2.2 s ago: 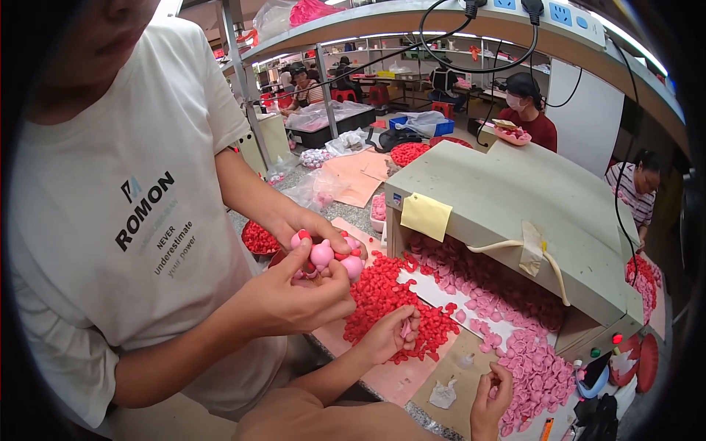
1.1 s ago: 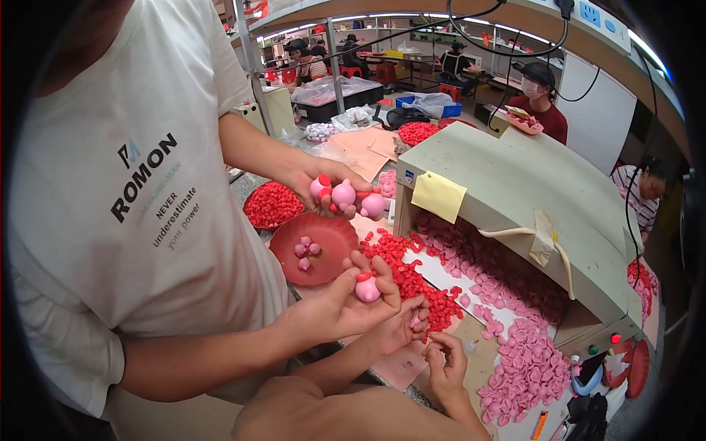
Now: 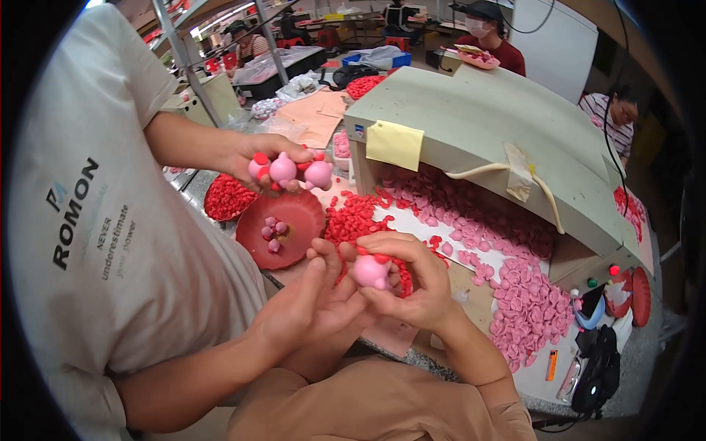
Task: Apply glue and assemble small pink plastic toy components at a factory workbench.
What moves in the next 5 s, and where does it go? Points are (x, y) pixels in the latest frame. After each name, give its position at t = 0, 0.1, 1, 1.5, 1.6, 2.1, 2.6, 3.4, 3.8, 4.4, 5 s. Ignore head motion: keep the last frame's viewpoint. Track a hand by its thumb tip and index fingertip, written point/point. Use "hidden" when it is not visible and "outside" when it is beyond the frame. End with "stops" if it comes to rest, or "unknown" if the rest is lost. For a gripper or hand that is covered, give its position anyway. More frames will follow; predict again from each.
round pink toy with red trim: (372, 271) (416, 274) (418, 289) (418, 284) (416, 281) (420, 283) (418, 281) (402, 268) (405, 267) (405, 264) (404, 274)
pink plastic half shell: (394, 285) (393, 286) hidden hidden hidden (405, 279) (403, 278) (349, 269) (361, 269) (381, 270) hidden
left hand: (317, 264)/(342, 251) (328, 264)/(344, 251) (419, 318)/(431, 271) (418, 312)/(428, 266) (418, 311)/(428, 264) (419, 307)/(429, 262) (419, 305)/(428, 263) (346, 245)/(358, 239) (400, 271)/(400, 254) (397, 266)/(401, 258) (391, 267)/(396, 255)
right hand: (365, 289)/(368, 252) (401, 288)/(415, 258) (410, 300)/(418, 277) (412, 294)/(418, 272) (410, 293)/(417, 271) (414, 293)/(422, 270) (416, 292)/(423, 270) (394, 277)/(401, 253) (398, 275)/(405, 252) (400, 277)/(408, 255) (398, 282)/(402, 265)

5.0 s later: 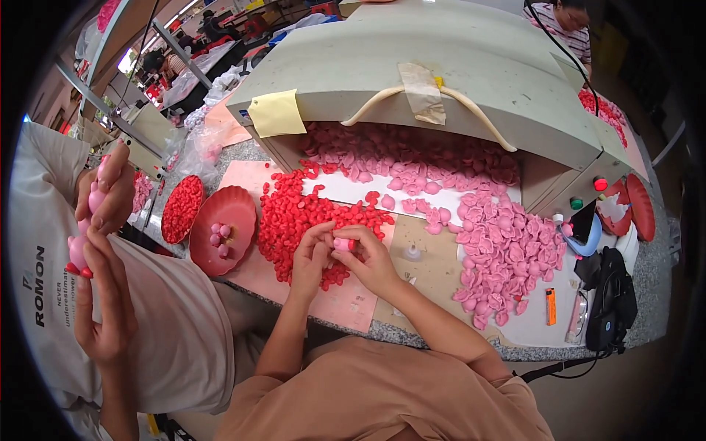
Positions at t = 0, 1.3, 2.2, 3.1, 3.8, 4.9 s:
round pink toy with red trim: (343, 245) (330, 232) (278, 213) (274, 216) (280, 215) hidden
left hand: (325, 241)/(332, 226) (327, 233)/(330, 219) (263, 244)/(269, 225) (244, 244)/(265, 212) (276, 226)/(271, 211) (229, 239)/(253, 220)
right hand: (338, 254)/(337, 236) (341, 251)/(344, 214) outside (309, 260)/(305, 253) (318, 253)/(311, 244) (235, 258)/(226, 265)

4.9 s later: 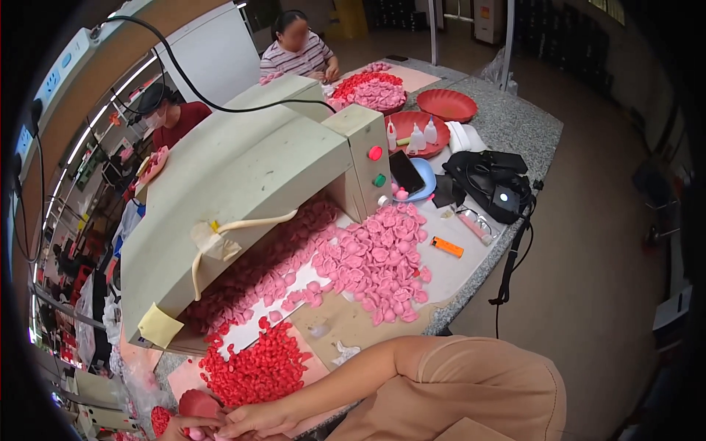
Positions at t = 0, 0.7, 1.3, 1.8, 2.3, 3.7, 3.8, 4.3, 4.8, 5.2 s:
small translucent glue bottle: (318, 330) (318, 330) (318, 330) (293, 310) (307, 314) (301, 296) (303, 292) (302, 311) stops
pink plastic half shell: hidden (243, 391) (225, 343) (257, 333) (218, 341) (276, 318) (274, 320) (266, 331) (285, 329) hidden
small red plastic piece: hidden hidden hidden hidden hidden hidden (294, 298) (293, 316) stops
left hand: (207, 426)/(207, 404) (220, 392)/(225, 377) (217, 346)/(211, 329) (245, 340)/(246, 319) (212, 350)/(208, 335) (280, 311)/(287, 313) (282, 308)/(291, 306) (256, 333)/(263, 320) (281, 326)/(277, 313) (290, 321)/(296, 310)
right hand: (223, 434)/outside (271, 417)/(263, 419) (358, 338)/(351, 313) (296, 322)/(293, 308) (304, 324)/(303, 315) (296, 305)/(288, 294) (296, 301)/(290, 291) (295, 319)/(289, 312) (296, 327)/(290, 318) (299, 321)/(296, 318)

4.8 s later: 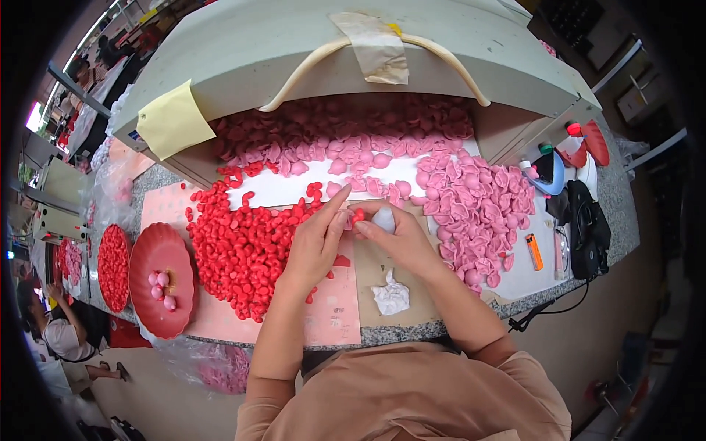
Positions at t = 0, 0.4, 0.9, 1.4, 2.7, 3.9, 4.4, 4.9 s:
small translucent glue bottle: (384, 219) (391, 215) (395, 210) (380, 228) (378, 232) (393, 214) (391, 210) (387, 222)
pink plastic half shell: (346, 219) hidden hidden hidden (349, 235) hidden hidden hidden
small red plastic piece: (359, 216) (364, 216) (371, 215) (360, 226) (362, 233) hidden hidden hidden
left hand: (345, 214)/(348, 194) (356, 214)/(366, 204) (356, 214)/(370, 207) (344, 222)/(361, 215) (341, 233)/(358, 222) (359, 216)/(367, 210) (356, 207)/(365, 209) (362, 209)/(364, 185)
right hand: (360, 225)/(356, 209) (367, 220)/(361, 213) (372, 213)/(367, 210) (356, 234)/(350, 222) (356, 245)/(354, 232) (371, 216)/(366, 211) (372, 209)/(364, 205) (386, 195)/(365, 199)

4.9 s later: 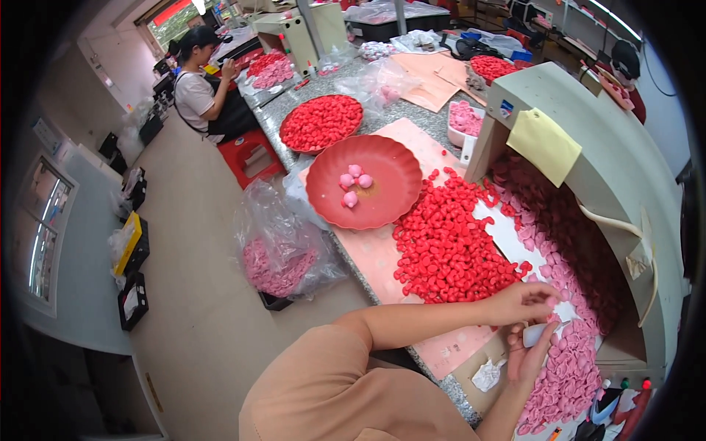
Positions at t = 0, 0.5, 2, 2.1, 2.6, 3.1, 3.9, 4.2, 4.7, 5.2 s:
small translucent glue bottle: (535, 334) (559, 324) (561, 337) (561, 337) (559, 337) (560, 336) (531, 326) stops
pink plastic half shell: hidden hidden (529, 311) (529, 310) (527, 310) (528, 309) (514, 240) (529, 252) (524, 242) (525, 251)
small red plastic piece: hidden (524, 282) (526, 302) (527, 303) (525, 302) (526, 301) (509, 233) (522, 243) (516, 237) (519, 245)
orange lighter: (551, 440) (551, 440) (551, 440) (551, 440) (551, 440) (551, 440) (551, 440) (562, 437) (557, 329) (551, 332)
left hand: (545, 313)/(555, 301) (524, 267)/(534, 274) (532, 291)/(537, 300) (532, 291)/(536, 300) (532, 292)/(536, 299) (531, 289)/(538, 296) (510, 229)/(525, 229) (519, 234)/(532, 242) (514, 226)/(529, 234) (517, 231)/(532, 239)
right hand: (555, 320)/(540, 308) (553, 328)/(560, 317) (556, 331)/(559, 333) (556, 331)/(559, 334) (553, 331)/(559, 333) (554, 331)/(560, 331) (556, 399)/(564, 395) (555, 440)/(561, 438) (564, 329)/(553, 339) (558, 330)/(562, 331)

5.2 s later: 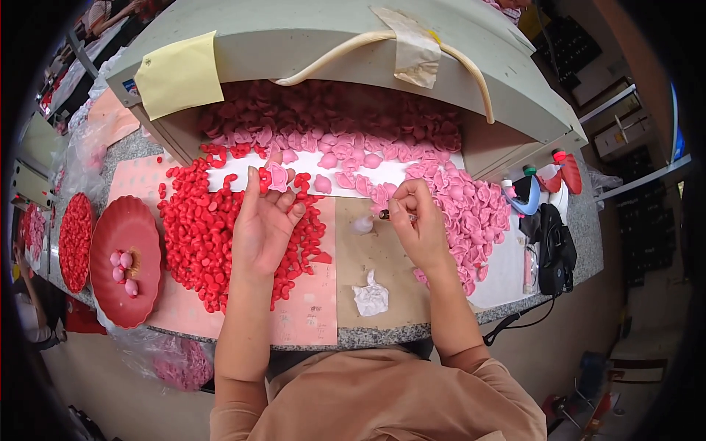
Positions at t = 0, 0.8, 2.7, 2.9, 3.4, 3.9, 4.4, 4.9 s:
small translucent glue bottle: (362, 225) (362, 225) (362, 225) (362, 225) (362, 225) (372, 222) (407, 205) (414, 195)
pink plastic half shell: (278, 176) (277, 178) hidden hidden hidden hidden hidden (337, 205)
small red plastic piece: (265, 179) (264, 179) (269, 176) (295, 171) (309, 177) (323, 183) (337, 189) (324, 202)
orange lighter: (387, 214) (384, 214) hidden hidden hidden hidden hidden (520, 249)
left hand: (247, 172)/(278, 157) (247, 172)/(278, 156) (255, 169)/(275, 175) (282, 163)/(298, 169) (270, 165)/(287, 165) (274, 165)/(286, 161) (326, 184)/(338, 190) (315, 195)/(332, 196)

